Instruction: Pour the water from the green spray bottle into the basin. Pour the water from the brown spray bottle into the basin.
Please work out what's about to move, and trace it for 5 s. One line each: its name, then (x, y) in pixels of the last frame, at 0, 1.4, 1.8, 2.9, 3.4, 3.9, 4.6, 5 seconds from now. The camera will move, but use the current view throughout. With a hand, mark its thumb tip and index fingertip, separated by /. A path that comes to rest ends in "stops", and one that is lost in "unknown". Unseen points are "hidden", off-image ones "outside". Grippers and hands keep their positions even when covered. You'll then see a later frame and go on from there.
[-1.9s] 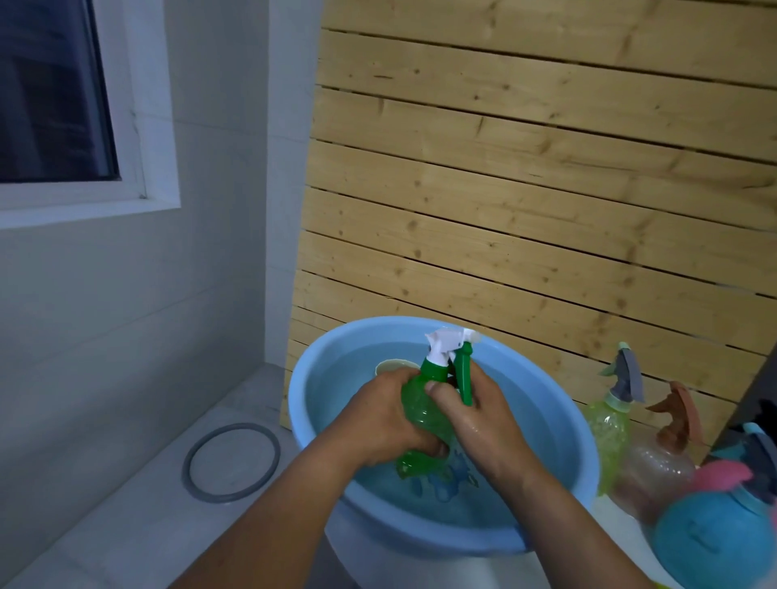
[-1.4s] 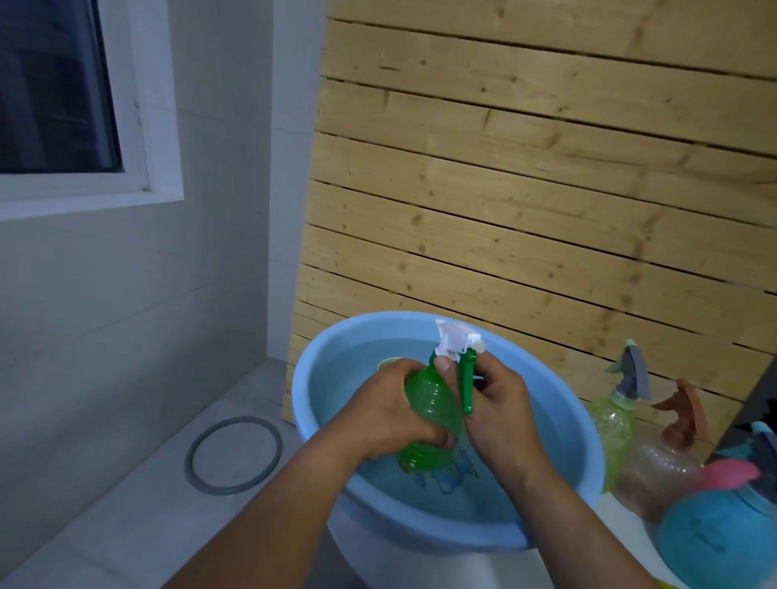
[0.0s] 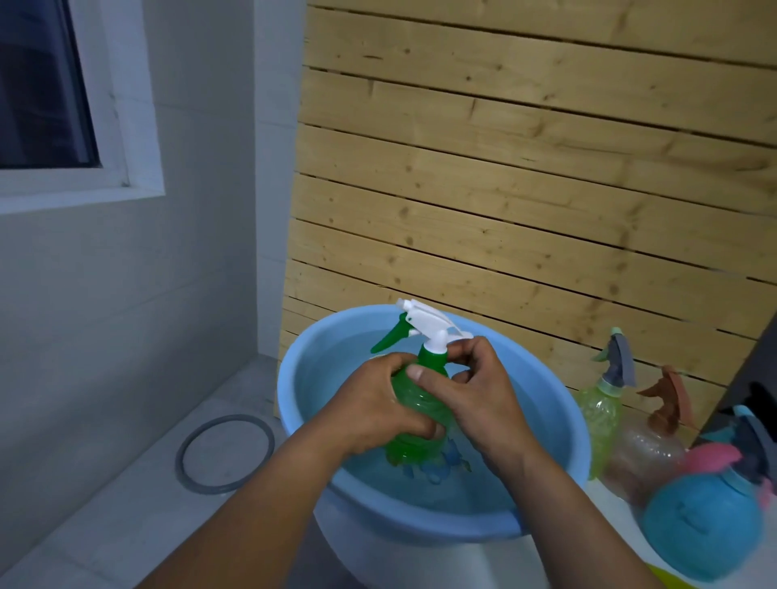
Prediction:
green spray bottle with white nozzle: (421, 395) (419, 385) (455, 345) outside outside (695, 578) stops
translucent brown ribbed bottle: (642, 460) (642, 460) (642, 460) (642, 460) (642, 460) (642, 460) (657, 431) (724, 303)
brown spray nozzle with tube: (671, 395) (671, 395) (671, 395) (671, 395) (671, 395) (671, 395) (683, 368) (765, 204)
left hand: (439, 435)/(435, 381) (444, 429)/(429, 363) (494, 385)/(463, 325) (529, 442)/(507, 410) (528, 454)/(506, 421) (533, 458)/(512, 420) (525, 454)/(515, 425) (526, 439)/(510, 400)
right hand: (411, 369)/(438, 357) (422, 353)/(431, 345) (441, 299)/(471, 307) (750, 442)/outside (679, 521)/(720, 537) (734, 374)/(763, 384) (684, 346)/(710, 367) (762, 216)/outside

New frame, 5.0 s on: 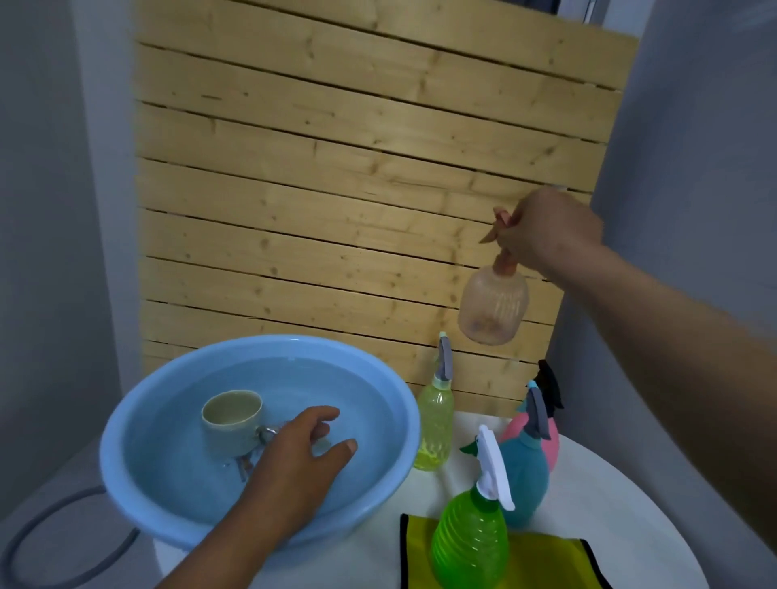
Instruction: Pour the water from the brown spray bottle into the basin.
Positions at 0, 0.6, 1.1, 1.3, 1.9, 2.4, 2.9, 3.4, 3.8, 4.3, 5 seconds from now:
translucent brown ribbed bottle: (493, 305) (274, 364) (267, 380) (271, 363) (273, 372) (249, 371) (245, 357) (225, 361) (231, 374) (230, 386) (252, 410)
brown spray nozzle with tube: (501, 232) (333, 293) (312, 302) (321, 296) (342, 277) (405, 207) (326, 361) (305, 393) stops
cream mug with metal handle: (233, 423) (233, 423) (233, 423) (233, 423) (233, 423) (233, 423) (233, 423) (233, 423) (211, 440) (268, 404) (243, 354)
left hand: (354, 442)/(342, 410) (289, 409)/(229, 338) (212, 348)/(246, 357) (257, 396)/(237, 343) (220, 345)/(271, 387) (259, 398)/(229, 374) (261, 386)/(215, 346) (250, 393)/(198, 349) (245, 407)/(200, 360) (246, 422)/(195, 361) (252, 454)/(215, 384)
right hand: (498, 241)/(514, 241) (336, 300)/(347, 314) (294, 337)/(299, 348) (305, 322)/(310, 334) (334, 308)/(338, 297) (387, 228)/(395, 222) (327, 369)/(347, 350) (250, 440)/(268, 442) (271, 420)/(268, 432) (323, 379)/(319, 394) (322, 341)/(345, 357)

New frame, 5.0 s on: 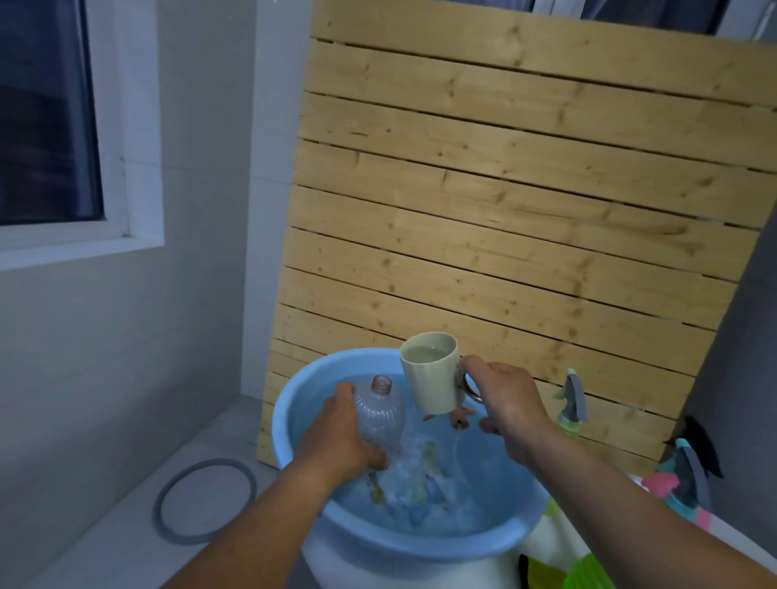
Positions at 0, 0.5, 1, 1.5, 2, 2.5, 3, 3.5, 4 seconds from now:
cream mug with metal handle: (432, 373) (425, 375) (430, 370) (430, 372) (433, 372) (431, 369) (429, 365) (423, 365) (418, 363)
left hand: (390, 461)/(357, 390) (391, 463)/(361, 399) (389, 464)/(361, 405) stops
right hand: (465, 365)/(491, 384) (455, 363)/(480, 379) (455, 350)/(476, 372) (454, 352)/(474, 375) (455, 349)/(475, 371) (455, 350)/(481, 372) (450, 349)/(479, 373) (444, 353)/(474, 376) (435, 356)/(467, 377)

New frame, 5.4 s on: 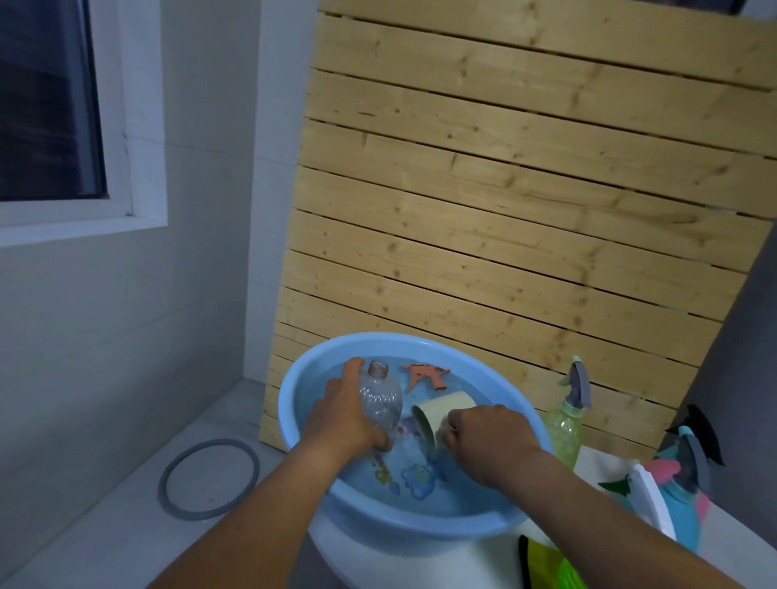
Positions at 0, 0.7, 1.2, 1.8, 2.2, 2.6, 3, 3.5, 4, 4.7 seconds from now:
translucent brown ribbed bottle: (379, 401) (381, 408) (383, 411) stops
cream mug with metal handle: (442, 418) (434, 391) (432, 376) (431, 366) (432, 364) (433, 359) (434, 356) (431, 354) (427, 351) (423, 343)
left hand: (391, 446)/(364, 363) (390, 453)/(377, 375) (383, 454)/(381, 381) stops
right hand: (443, 414)/(453, 424) (464, 386)/(484, 403) (458, 367)/(493, 385) (453, 350)/(475, 376) (454, 348)/(476, 376) (454, 343)/(482, 372) (454, 340)/(479, 370) (451, 341)/(476, 371) (446, 339)/(473, 369) (437, 337)/(469, 362)

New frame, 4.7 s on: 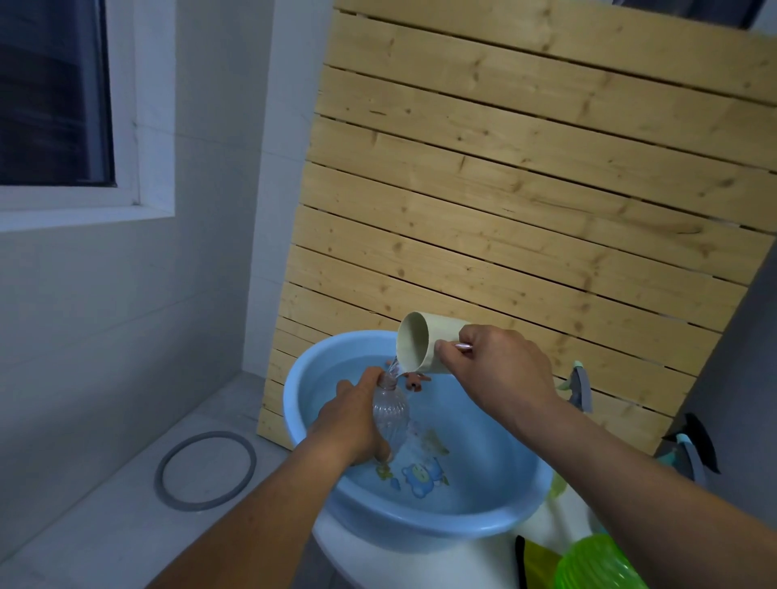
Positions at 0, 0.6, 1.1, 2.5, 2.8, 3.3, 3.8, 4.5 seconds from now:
translucent brown ribbed bottle: (390, 413) (390, 413) (388, 412) (389, 417) (390, 418) (390, 418) (389, 417) (384, 395)
cream mug with metal handle: (430, 342) (428, 336) (436, 341) (427, 378) (428, 375) (433, 362) (436, 358) (453, 428)
left hand: (390, 456)/(388, 381) (390, 459)/(387, 381) (393, 453)/(385, 377) (387, 461)/(387, 388) (388, 463)/(388, 390) (388, 462)/(386, 392) (388, 460)/(387, 386) (394, 432)/(367, 359)
right hand: (445, 337)/(475, 363) (430, 341)/(456, 359) (435, 354)/(459, 369) (450, 366)/(482, 381) (452, 361)/(481, 382) (454, 348)/(476, 380) (455, 346)/(478, 377) (459, 410)/(472, 426)

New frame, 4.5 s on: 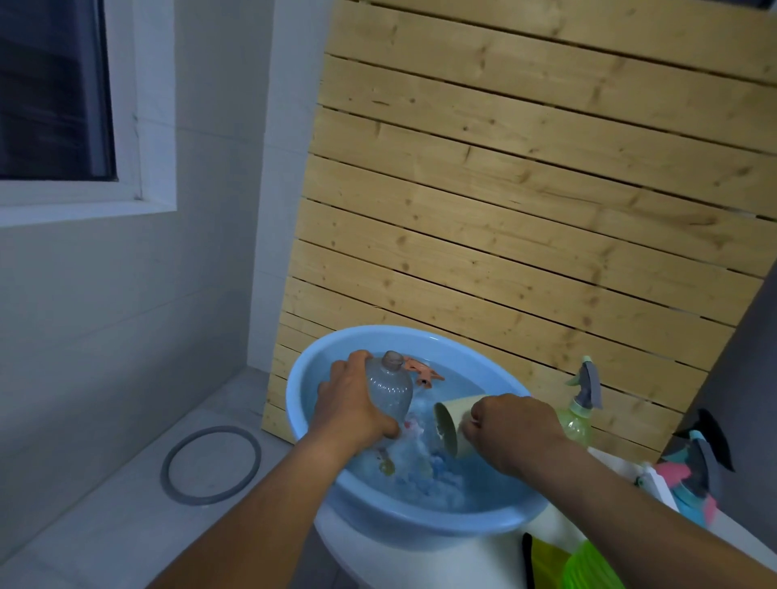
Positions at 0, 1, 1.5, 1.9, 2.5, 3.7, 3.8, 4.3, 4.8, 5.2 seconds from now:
translucent brown ribbed bottle: (388, 391) (384, 389) (387, 393) (389, 394) (391, 401) (395, 400) (394, 401) (398, 411) stops
brown spray nozzle with tube: (420, 370) (420, 370) (432, 375) (423, 368) (443, 281) (420, 321) (410, 324) (412, 340) (409, 337) (420, 339)
cream mug with metal handle: (459, 425) (420, 437) (428, 426) stops
left hand: (398, 429)/(371, 354) (392, 429)/(370, 352) (394, 436)/(375, 357) (394, 436)/(376, 357) (394, 440)/(380, 363) (402, 438)/(386, 368) (404, 439)/(387, 369) (412, 451)/(390, 383) (412, 442)/(391, 387) (421, 443)/(397, 383)
right hand: (465, 406)/(478, 422) (448, 443)/(468, 468) (439, 369)/(451, 377) (424, 382)/(421, 378) (433, 303)/(436, 307) (416, 341)/(411, 358) (410, 348)/(402, 366) (406, 364)/(403, 366) (403, 361)/(395, 366) (395, 364)/(396, 369)

